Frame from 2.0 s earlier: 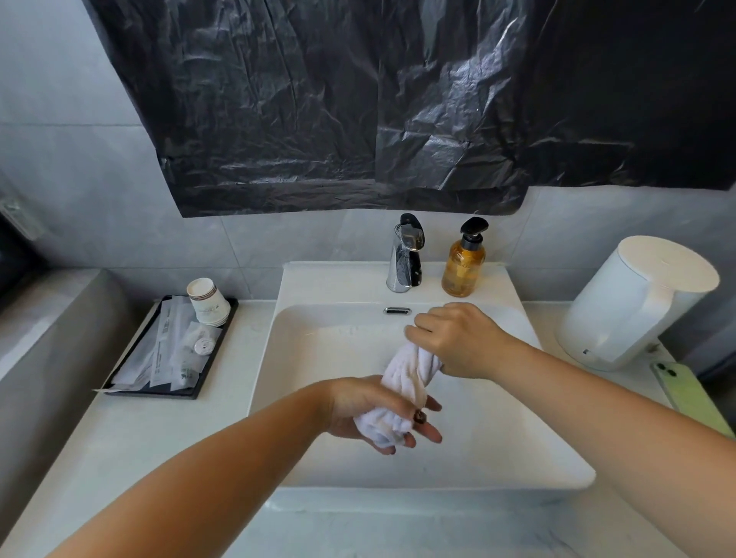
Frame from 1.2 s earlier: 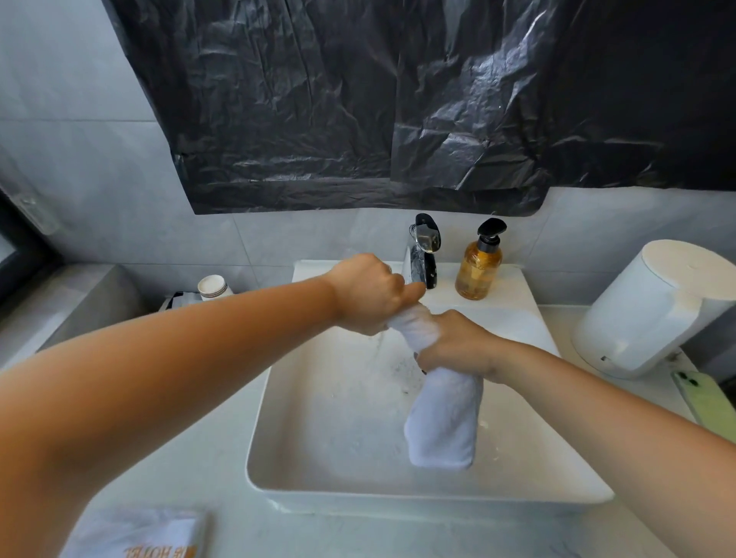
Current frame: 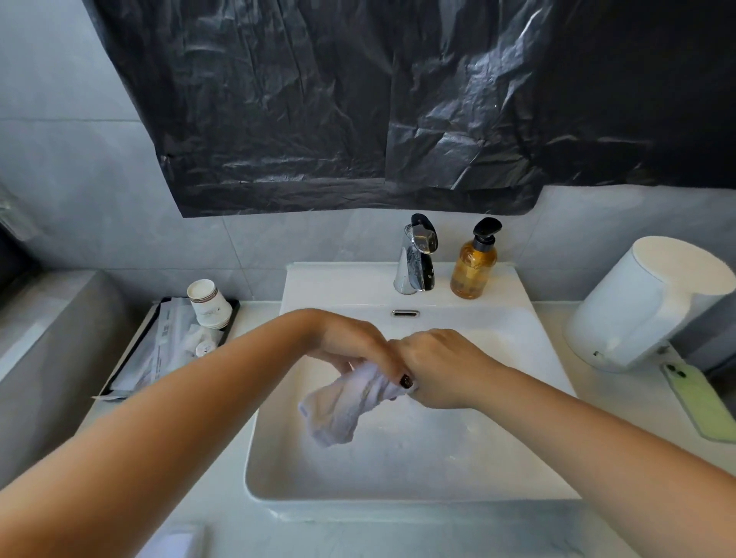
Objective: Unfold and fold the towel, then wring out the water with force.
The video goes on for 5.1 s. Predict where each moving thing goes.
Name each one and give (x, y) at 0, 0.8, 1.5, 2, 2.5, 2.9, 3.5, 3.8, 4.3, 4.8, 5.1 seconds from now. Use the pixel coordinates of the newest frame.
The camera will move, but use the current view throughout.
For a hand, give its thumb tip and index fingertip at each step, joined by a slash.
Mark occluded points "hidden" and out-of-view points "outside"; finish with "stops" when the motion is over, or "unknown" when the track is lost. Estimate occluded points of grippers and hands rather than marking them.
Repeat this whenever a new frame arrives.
white hotel towel: (359, 394) (416, 400) (435, 354) (434, 371) (381, 400) (412, 389) (426, 383) (420, 365) (410, 389) (402, 383) (403, 397)
left hand: (405, 387)/(397, 391) (459, 375)/(485, 410) (413, 378)/(408, 374) (405, 348)/(415, 315) (429, 401)/(426, 395) (463, 388)/(469, 395) (432, 403)/(428, 402) (436, 398)/(428, 378) (447, 331)/(498, 368) (461, 397)/(464, 399) (440, 394)/(432, 393)
right hand: (401, 375)/(391, 359) (455, 375)/(508, 324) (454, 363)/(424, 341) (430, 380)/(421, 362) (441, 374)/(424, 357) (450, 319)/(441, 321) (450, 382)/(431, 374) (438, 374)/(473, 308) (433, 309)/(429, 278) (463, 365)/(415, 313) (475, 368)/(454, 358)

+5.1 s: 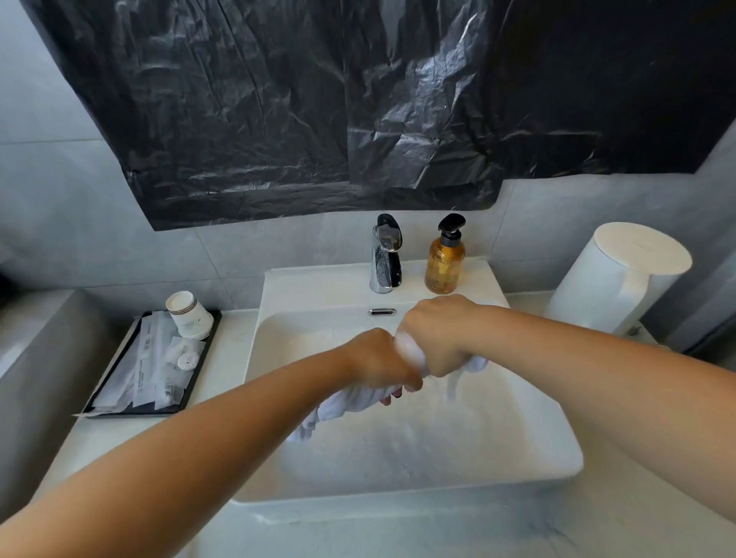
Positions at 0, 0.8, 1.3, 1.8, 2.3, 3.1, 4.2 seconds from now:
white hotel towel: (374, 391) (366, 370) (413, 403) (428, 421) (422, 459) (409, 465) (364, 452)
left hand: (409, 386)/(400, 385) (400, 353)/(417, 354) (445, 373)/(473, 370) (453, 374)/(454, 377) (433, 380)/(440, 388) (419, 399)/(413, 396) (361, 401)/(359, 402)
right hand: (442, 359)/(422, 351) (461, 278)/(425, 277) (394, 292)/(387, 293) (409, 312)/(422, 311) (413, 330)/(417, 336) (380, 337)/(396, 354) (399, 397)/(388, 383)

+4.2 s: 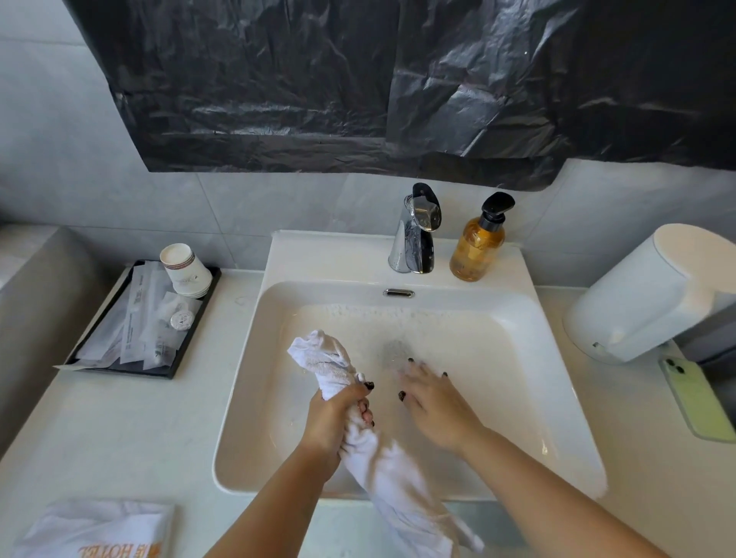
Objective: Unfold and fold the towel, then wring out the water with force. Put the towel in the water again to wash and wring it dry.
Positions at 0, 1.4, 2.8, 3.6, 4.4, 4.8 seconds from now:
white hotel towel: (368, 449) (340, 368) (314, 410) (291, 407) (302, 404) (363, 365)
chrome faucet lever: (427, 206) (427, 206) (427, 206) (422, 201) (426, 190) (426, 190)
left hand: (370, 393)/(367, 393) (342, 357)/(352, 341) (302, 362)/(318, 344) (286, 365)/(294, 354) (298, 363)/(310, 356) (365, 328)/(371, 327)
right hand: (409, 390)/(397, 371) (381, 385)/(371, 368) (337, 386)/(333, 381) (430, 223)/(432, 221) (411, 288)/(406, 285) (411, 292)/(398, 291)

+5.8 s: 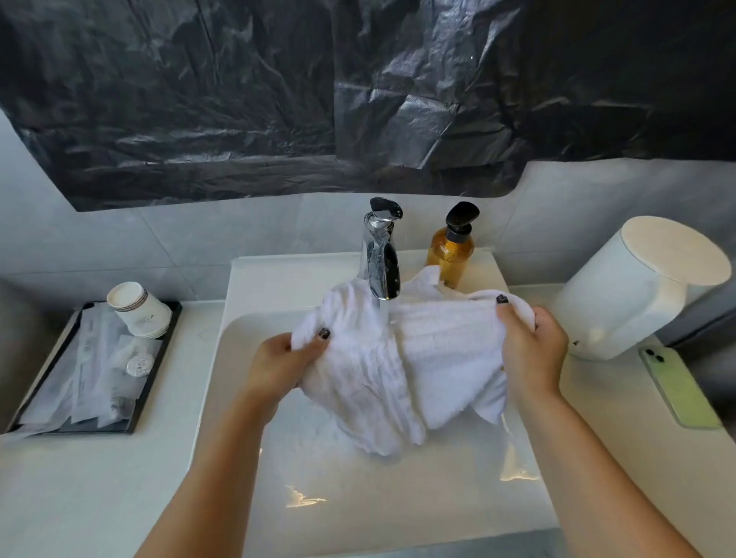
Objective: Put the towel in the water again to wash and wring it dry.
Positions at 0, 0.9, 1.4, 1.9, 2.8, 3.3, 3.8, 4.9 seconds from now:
white hotel towel: (405, 357) (376, 404) (360, 384) (370, 359) (378, 359) (434, 390) (494, 423) (324, 350)
left hand: (332, 342)/(322, 354) (350, 350)/(350, 373) (334, 361)/(318, 353) (337, 322)/(369, 346) (351, 313)/(360, 324) (322, 387)/(291, 356) (363, 363)/(360, 340) (312, 346)/(334, 345)
right hand: (499, 302)/(505, 326) (408, 322)/(413, 312) (408, 335)/(419, 335) (391, 304)/(364, 323) (374, 320)/(369, 322) unknown

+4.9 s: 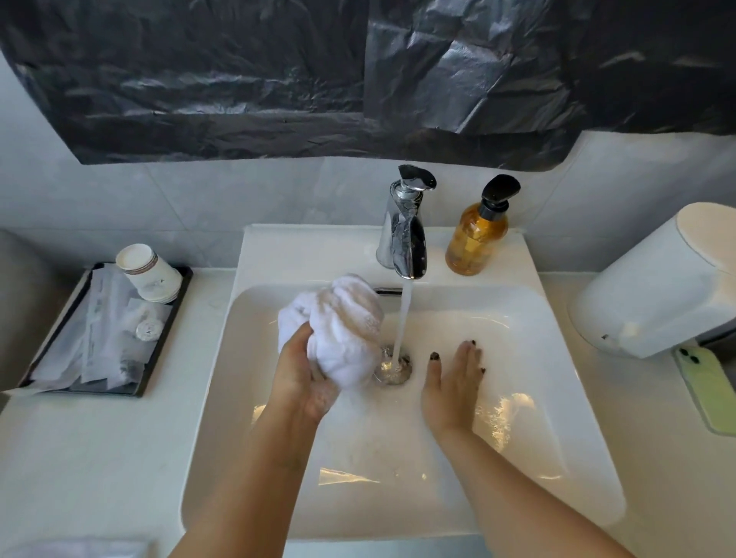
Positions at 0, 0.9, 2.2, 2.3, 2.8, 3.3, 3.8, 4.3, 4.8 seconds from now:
white hotel towel: (338, 328) (335, 307) (404, 348) (404, 346) (373, 363) (415, 363) (400, 340) (401, 312) (461, 377)
left hand: (326, 322)/(349, 323) (321, 293)/(344, 294) (342, 308)/(333, 316) (349, 310)/(337, 319) (346, 340)/(330, 309) (427, 363)/(413, 346) (405, 360)/(382, 356) (447, 258)/(390, 259) (395, 355)/(372, 335)
right hand: (438, 356)/(467, 343) (350, 444)/(342, 446) (456, 289)/(482, 313) (449, 283)/(466, 307) (386, 281)/(387, 295) (433, 279)/(460, 293) (409, 224)/(450, 256) (453, 193)/(520, 156) (500, 252)/(523, 226)

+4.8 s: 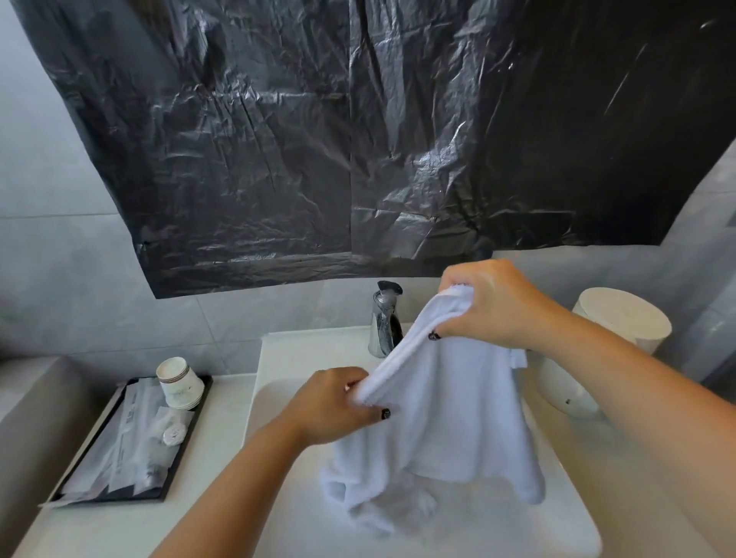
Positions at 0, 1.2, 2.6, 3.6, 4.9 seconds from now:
white hotel towel: (431, 414) (442, 418) (414, 387) (406, 406) (402, 404)
left hand: (388, 412)/(369, 398) (405, 435)/(388, 455) (298, 326)/(303, 345) (269, 388)/(255, 372) (263, 362)/(255, 377)
right hand: (437, 326)/(444, 311) (455, 342)/(474, 361) (538, 265)/(537, 283) (523, 252)/(532, 277) (554, 351)/(555, 352)

